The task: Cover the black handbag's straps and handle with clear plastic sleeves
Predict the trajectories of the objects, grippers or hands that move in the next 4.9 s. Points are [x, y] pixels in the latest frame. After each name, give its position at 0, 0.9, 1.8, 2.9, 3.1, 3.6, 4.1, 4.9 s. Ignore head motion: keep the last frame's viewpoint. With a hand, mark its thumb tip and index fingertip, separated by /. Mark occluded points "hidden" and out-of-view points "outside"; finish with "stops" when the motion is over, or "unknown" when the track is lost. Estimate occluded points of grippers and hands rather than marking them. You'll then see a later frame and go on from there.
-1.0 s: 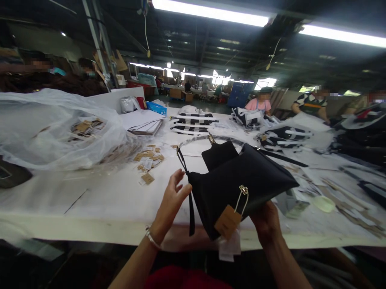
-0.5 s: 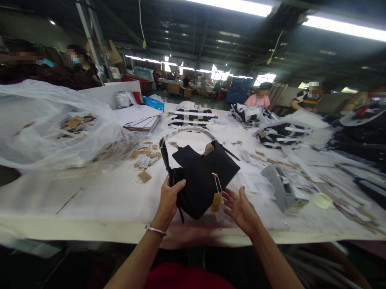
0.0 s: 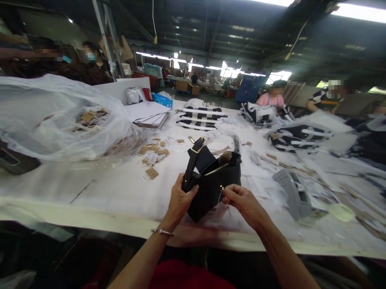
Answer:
black handbag: [211, 185] [204, 181] [208, 186] [217, 177] [220, 174] [215, 173] stops
brown hang tag with string and white label: [224, 197] [229, 187] [186, 89] hidden hidden hidden hidden hidden
long clear plastic handle sleeve: [235, 144] [209, 132] [215, 133] [228, 139] [227, 134] [217, 134] stops
left hand: [197, 187]/[192, 181] [189, 177]/[184, 170] [190, 183]/[188, 175] [207, 181]/[199, 174] [217, 183]/[203, 169] [212, 189]/[201, 176] stops
right hand: [226, 190]/[226, 196] [236, 177]/[237, 175] [189, 58]/[190, 51] [292, 230]/[287, 232] [283, 221]/[282, 213] [283, 207]/[289, 196] [267, 159]/[265, 154] [293, 190]/[292, 182]

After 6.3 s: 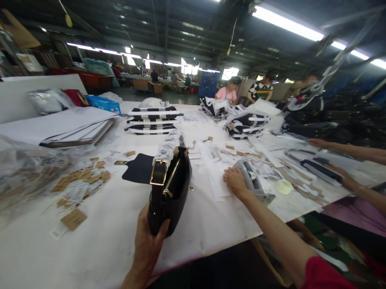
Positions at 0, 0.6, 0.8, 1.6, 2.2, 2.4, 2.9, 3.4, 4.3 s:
black handbag: [172, 193] [169, 192] [165, 195] [163, 198] [162, 200] [155, 206] [160, 198] [163, 200] [144, 229]
short clear plastic strap sleeve: hidden [233, 183] [207, 199] [146, 246] outside outside [134, 269] [142, 252] [161, 214]
long clear plastic handle sleeve: [169, 147] [170, 146] [169, 144] [168, 141] [173, 146] [158, 144] [166, 138] [167, 141] [161, 150]
left hand: [162, 217]/[150, 203] [159, 219]/[145, 202] [158, 228]/[141, 213] [151, 246]/[144, 251] [131, 261]/[136, 244] [135, 265]/[132, 241] [142, 267]/[137, 240] [147, 154]/[151, 145] [157, 179]/[159, 155]
right hand: [225, 179]/[224, 178] [231, 171]/[233, 177] [211, 192]/[213, 203] [153, 232]/[159, 233] [157, 241]/[167, 234] [141, 268]/[149, 245] [132, 268]/[143, 257] [153, 259]/[154, 252] [169, 168]/[171, 164]

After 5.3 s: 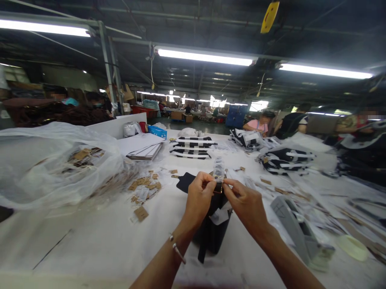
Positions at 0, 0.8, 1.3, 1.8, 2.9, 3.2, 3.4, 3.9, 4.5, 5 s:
black handbag: [214, 221] [214, 221] [211, 221] [210, 213] [213, 219] [214, 220] [215, 220] [212, 212] [208, 219] [213, 215]
short clear plastic strap sleeve: [220, 215] [222, 215] [224, 214] [226, 213] [222, 215] [223, 215] [223, 214] [224, 226] [224, 239] hidden
long clear plastic handle sleeve: [219, 169] [217, 172] [219, 172] [221, 173] [217, 169] [218, 169] [218, 169] [214, 172] [208, 182] [213, 174]
left hand: [215, 182]/[213, 184] [219, 196]/[211, 190] [218, 192]/[214, 184] [220, 195]/[218, 184] [217, 194]/[215, 178] [218, 194]/[217, 179] [218, 195]/[217, 180] [210, 193]/[211, 191] [205, 219]/[210, 217] [213, 197]/[215, 198]
right hand: [226, 185]/[223, 181] [225, 185]/[221, 185] [227, 194]/[225, 198] [228, 186]/[230, 194] [226, 186]/[221, 183] [228, 185]/[224, 185] [227, 185]/[224, 188] [219, 214]/[221, 225] [209, 208]/[205, 209] [216, 199]/[215, 205]

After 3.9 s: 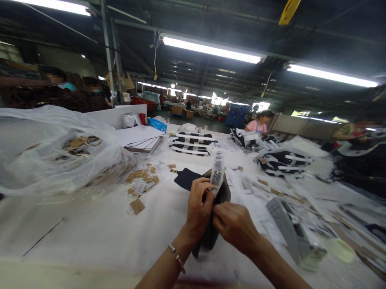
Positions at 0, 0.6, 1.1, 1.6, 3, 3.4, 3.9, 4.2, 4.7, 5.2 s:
black handbag: [212, 210] [208, 217] [214, 213] [214, 204] [180, 197] [197, 198] [210, 212] [216, 211] [209, 211] [210, 214]
short clear plastic strap sleeve: [223, 224] [222, 238] hidden hidden [142, 263] [170, 214] [190, 230] [198, 241] [177, 274] outside
long clear plastic handle sleeve: [218, 170] [211, 179] [216, 172] [227, 177] [152, 181] [178, 159] [221, 178] [233, 181] [207, 171] [209, 176]
left hand: [211, 191]/[212, 189] [204, 216]/[209, 214] [215, 195]/[216, 196] [219, 216]/[218, 222] [149, 236]/[147, 244] [175, 196]/[171, 201] [195, 209]/[192, 214] [205, 223]/[203, 225] [190, 256]/[188, 260] [189, 286]/[190, 285]
right hand: [219, 213]/[220, 223] [209, 206]/[204, 206] [216, 198]/[215, 203] [229, 160]/[226, 159] [181, 194]/[189, 183] [204, 209]/[205, 199] [214, 238]/[215, 232] [201, 250]/[208, 264] [215, 241]/[210, 241] [209, 248]/[206, 241]

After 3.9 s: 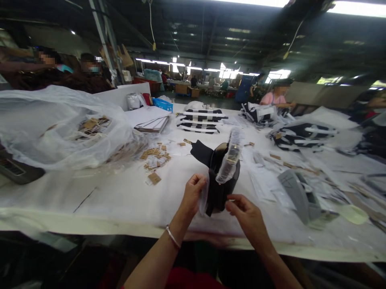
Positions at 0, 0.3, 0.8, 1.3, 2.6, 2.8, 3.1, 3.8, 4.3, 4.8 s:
short clear plastic strap sleeve: [203, 195] [211, 203] [194, 227] [199, 245] [205, 240] [210, 237] [220, 211] [215, 187] [207, 207] [210, 213]
long clear plastic handle sleeve: [232, 150] [245, 152] [218, 143] [221, 147] [210, 145] [220, 145] [237, 153] [244, 151] [237, 151] [238, 151]
left hand: [207, 178]/[204, 183] [217, 190]/[215, 192] [204, 214]/[202, 218] [205, 235]/[206, 234] [212, 219]/[211, 223] [213, 205]/[209, 210] [223, 185]/[221, 190] [220, 188]/[216, 189] [215, 188]/[212, 191] [216, 193]/[213, 195]
right hand: [225, 201]/[226, 198] [213, 211]/[219, 221] [227, 203]/[222, 204] [222, 208]/[219, 203] [211, 177]/[210, 176] [217, 179]/[215, 177] [229, 182]/[226, 185] [223, 185]/[223, 180] [222, 196]/[222, 200] [218, 188]/[220, 193]

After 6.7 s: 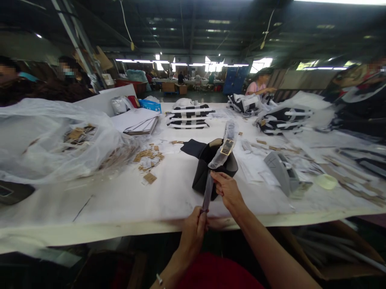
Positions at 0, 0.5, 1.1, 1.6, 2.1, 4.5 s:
long clear plastic handle sleeve: [228, 141] [228, 140] [227, 141] [222, 137] [220, 138] hidden
left hand: [206, 213]/[208, 212] [204, 221]/[208, 225] [217, 174]/[214, 183] [218, 175]/[213, 181] [220, 176]/[213, 181] unknown
right hand: [212, 173]/[214, 177] [212, 171]/[216, 175] [213, 172]/[214, 178] [250, 205]/[256, 200] [260, 207]/[267, 197] [305, 169]/[304, 180]

